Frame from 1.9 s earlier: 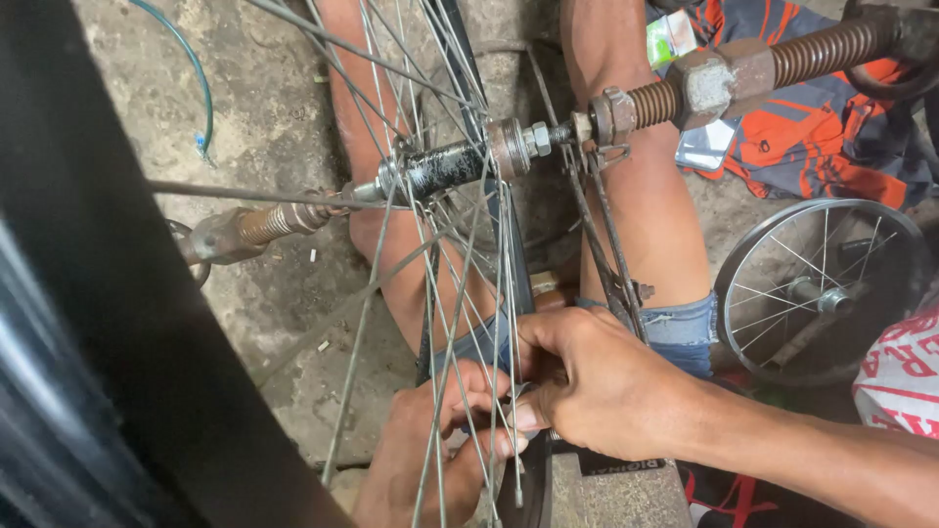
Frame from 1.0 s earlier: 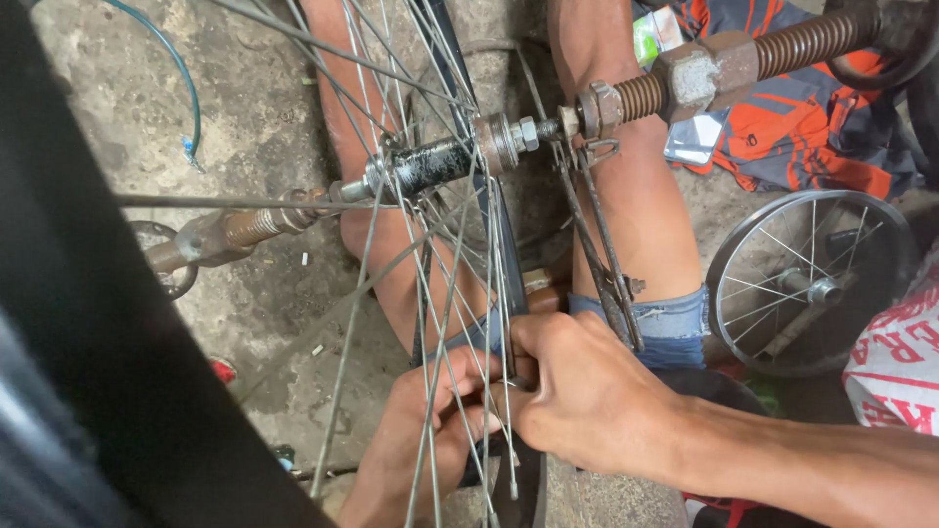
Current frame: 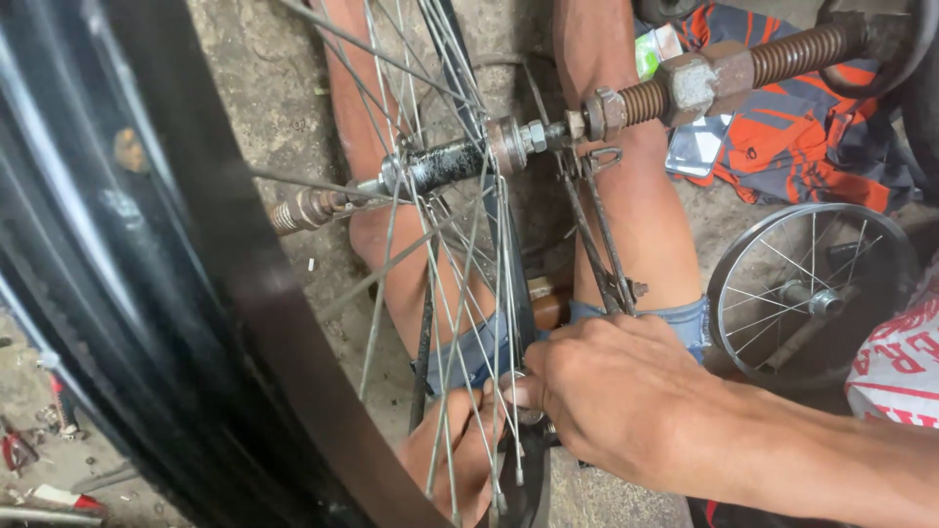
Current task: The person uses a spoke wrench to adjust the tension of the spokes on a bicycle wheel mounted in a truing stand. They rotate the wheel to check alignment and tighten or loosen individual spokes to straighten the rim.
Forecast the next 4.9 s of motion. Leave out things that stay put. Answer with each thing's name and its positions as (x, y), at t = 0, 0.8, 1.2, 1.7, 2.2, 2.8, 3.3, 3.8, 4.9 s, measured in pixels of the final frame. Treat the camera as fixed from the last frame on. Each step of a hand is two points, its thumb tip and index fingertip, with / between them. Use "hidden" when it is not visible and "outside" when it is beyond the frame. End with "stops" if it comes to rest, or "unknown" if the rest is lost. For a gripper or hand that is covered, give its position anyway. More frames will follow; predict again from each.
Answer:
black-rimmed bicycle wheel: (440, 167) (451, 146) (448, 156) (427, 163) (467, 180) (441, 154) (440, 160) (440, 163) (445, 150)
round metal spoke wrench: (519, 400) (523, 414) (525, 422) (506, 415) (514, 414) (524, 414) (523, 408) (519, 406) (533, 404)
left hand: (495, 433)/(504, 393) (495, 423)/(511, 414) (503, 451)/(518, 438) (493, 448)/(498, 422) (504, 413)/(519, 404) (514, 429)/(494, 376) (510, 425)/(524, 383) (520, 419)/(523, 382) (509, 406)/(490, 389)
right hand: (523, 395)/(566, 401) (530, 383)/(556, 388) (528, 392)/(548, 374) (503, 429)/(513, 402) (504, 385)/(505, 365) (525, 397)/(525, 377) (532, 391)/(547, 366) (541, 386)/(563, 367) (544, 383)/(548, 373)

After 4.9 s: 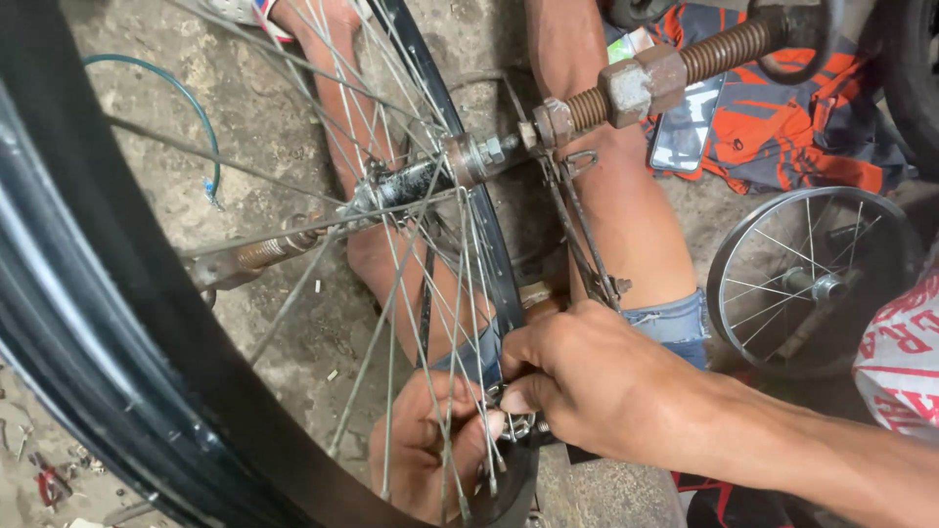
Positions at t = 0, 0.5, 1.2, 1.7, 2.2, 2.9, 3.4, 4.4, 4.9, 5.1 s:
black-rimmed bicycle wheel: (409, 185) (411, 188) (410, 185) (408, 182) (406, 183) (404, 182) (402, 181) (405, 188) (393, 191) (390, 194)
round metal spoke wrench: (509, 417) (510, 402) (456, 378) (490, 385) (502, 398) (506, 398) (501, 401) (489, 412) stops
left hand: (490, 420)/(471, 404) (497, 416)/(466, 407) (445, 391)/(443, 369) (479, 397)/(474, 374) (493, 410)/(484, 381) (495, 416)/(476, 395) (484, 407)/(478, 390) (490, 403)/(487, 411) (476, 396)/(473, 399) (477, 402)/(469, 397)
right hand: (514, 395)/(519, 385) (540, 400)/(517, 372) (504, 333)/(508, 327) (497, 344)/(509, 339) (505, 386)/(509, 364) (500, 387)/(504, 379) (504, 387)/(543, 385) (480, 386)/(535, 389) (488, 388)/(531, 407) (506, 430)/(537, 421)

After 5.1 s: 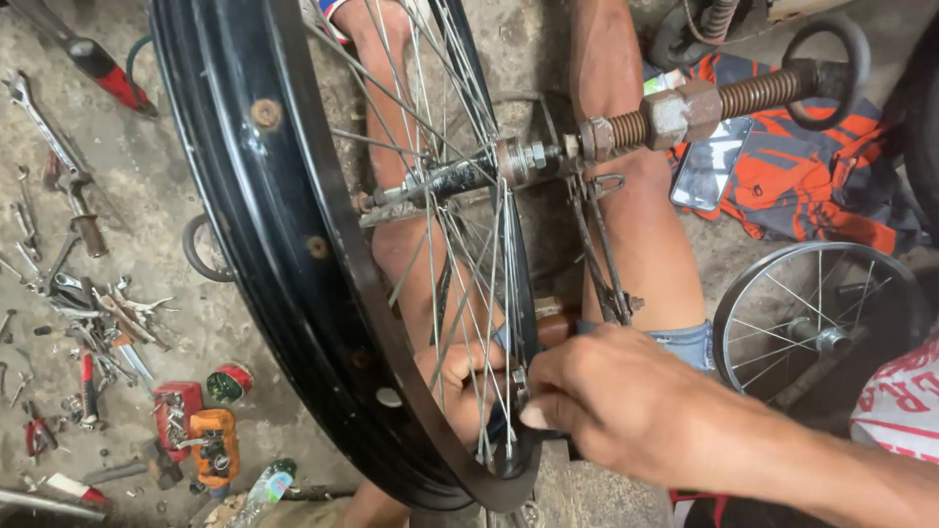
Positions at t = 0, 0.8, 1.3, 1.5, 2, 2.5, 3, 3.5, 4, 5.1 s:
black-rimmed bicycle wheel: (452, 179) (460, 173) (465, 176) (460, 173) (454, 180) (458, 180) (454, 186) (482, 189) (434, 201) (454, 167)
left hand: (497, 390)/(490, 385) (499, 414)/(503, 412) (504, 416)/(516, 405) (509, 423)/(522, 406) (508, 420)/(509, 398) (502, 407)/(493, 380) (486, 411)/(468, 411) (481, 424)/(499, 404) (471, 458)/(498, 425) (500, 400)/(512, 393)
right hand: (531, 414)/(561, 411) (539, 417)/(508, 381) (529, 414)/(518, 377) (526, 409)/(519, 380) (512, 409)/(530, 383) (510, 398)/(521, 385) (516, 388)/(545, 394) (513, 396)/(548, 369) (516, 394)/(568, 425) (552, 382)/(548, 390)

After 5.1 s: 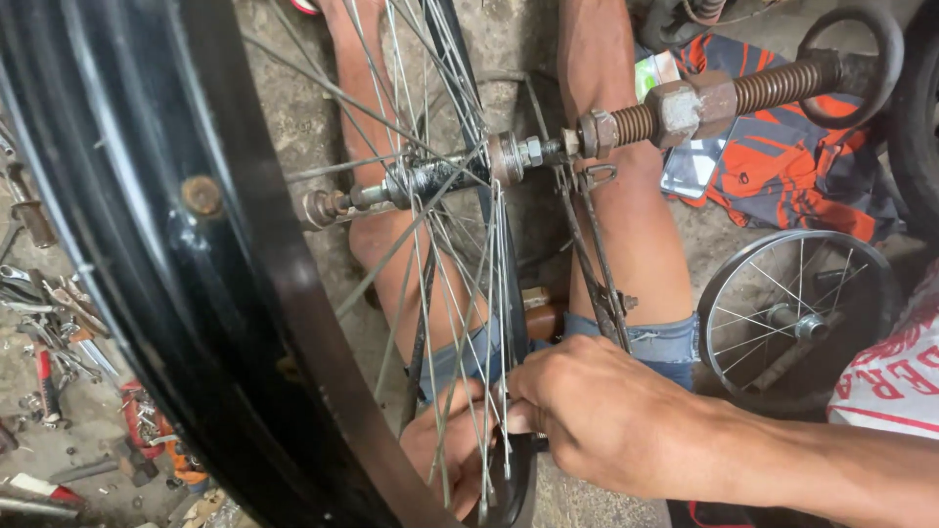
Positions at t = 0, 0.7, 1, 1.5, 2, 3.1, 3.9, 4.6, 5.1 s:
black-rimmed bicycle wheel: (437, 177) (438, 178) (446, 174) (444, 178) (445, 174) (441, 172) (458, 168) (443, 172) (442, 168)
round metal spoke wrench: (503, 411) (506, 402) (509, 398) (511, 408) (513, 403) (514, 401) (527, 402) (517, 399) (512, 395)
left hand: (488, 421)/(498, 411) (509, 440)/(509, 413) (510, 433)/(514, 407) (506, 419)/(507, 400) (496, 413)/(504, 384) (501, 407)/(490, 407) (508, 392)/(508, 391) (476, 384)/(470, 370) (467, 372)/(468, 368)
right hand: (544, 409)/(540, 417) (513, 418)/(505, 394) (524, 394)/(524, 374) (518, 404)/(526, 375) (502, 401)/(528, 376) (514, 399)/(543, 395) (536, 422)/(503, 383) (524, 421)/(499, 396) (518, 418)/(501, 387)

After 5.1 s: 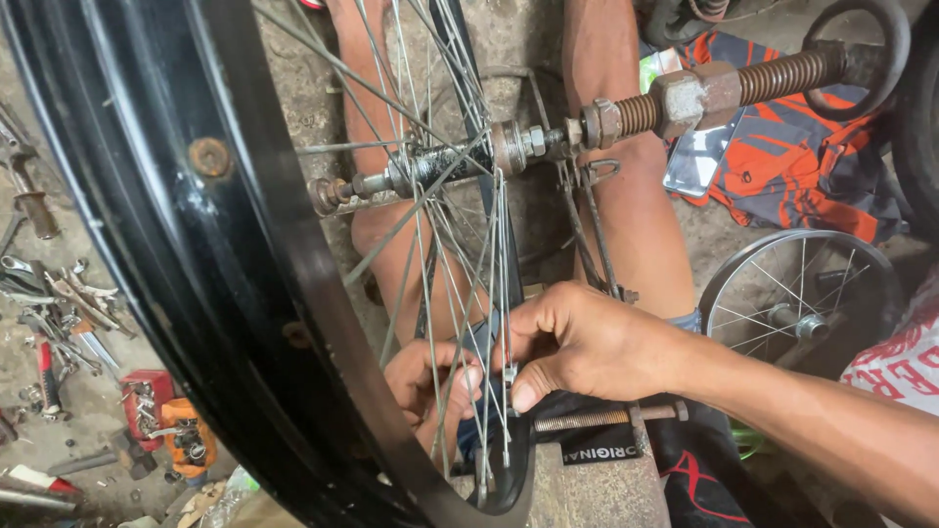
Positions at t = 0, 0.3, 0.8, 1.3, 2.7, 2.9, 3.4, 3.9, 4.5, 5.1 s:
left hand: (466, 367)/(467, 363) (479, 397)/(475, 385) (494, 415)/(500, 392) (497, 422)/(502, 377) (489, 400)/(502, 381) (493, 395)/(505, 375) (500, 419)/(516, 373) (506, 413)/(517, 383) (511, 410)/(510, 391) (519, 413)/(506, 394)
right hand: (516, 412)/(499, 381) (510, 417)/(503, 381) (511, 407)/(509, 380) (498, 394)/(518, 373) (524, 325)/(536, 340) (524, 325)/(536, 338) (524, 323)/(534, 329) (520, 322)/(524, 321) (489, 378)/(499, 273) (502, 373)/(486, 267)

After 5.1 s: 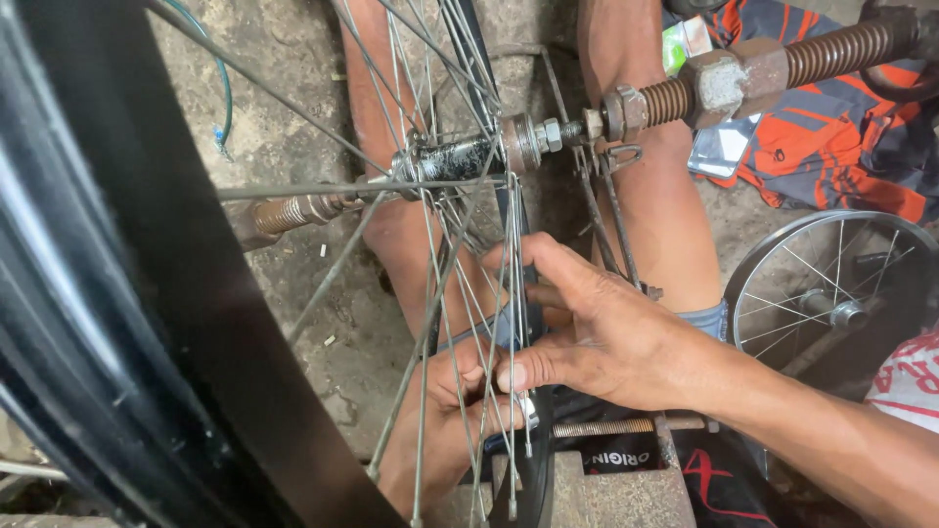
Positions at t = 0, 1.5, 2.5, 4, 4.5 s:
black-rimmed bicycle wheel: (452, 160) (418, 172) (456, 195) (409, 368) (422, 168)
round metal spoke wrench: (525, 406) (517, 409) hidden (361, 418) (364, 424)
left hand: (523, 417)/(509, 397) (495, 445)/(470, 383) (472, 427)/(461, 428) (355, 425)/(341, 412) (353, 437)/(346, 415)
right hand: (505, 378)/(486, 263) (514, 385)/(500, 301) (523, 414)/(481, 353) (527, 493)/(512, 456) (507, 369)/(491, 273)

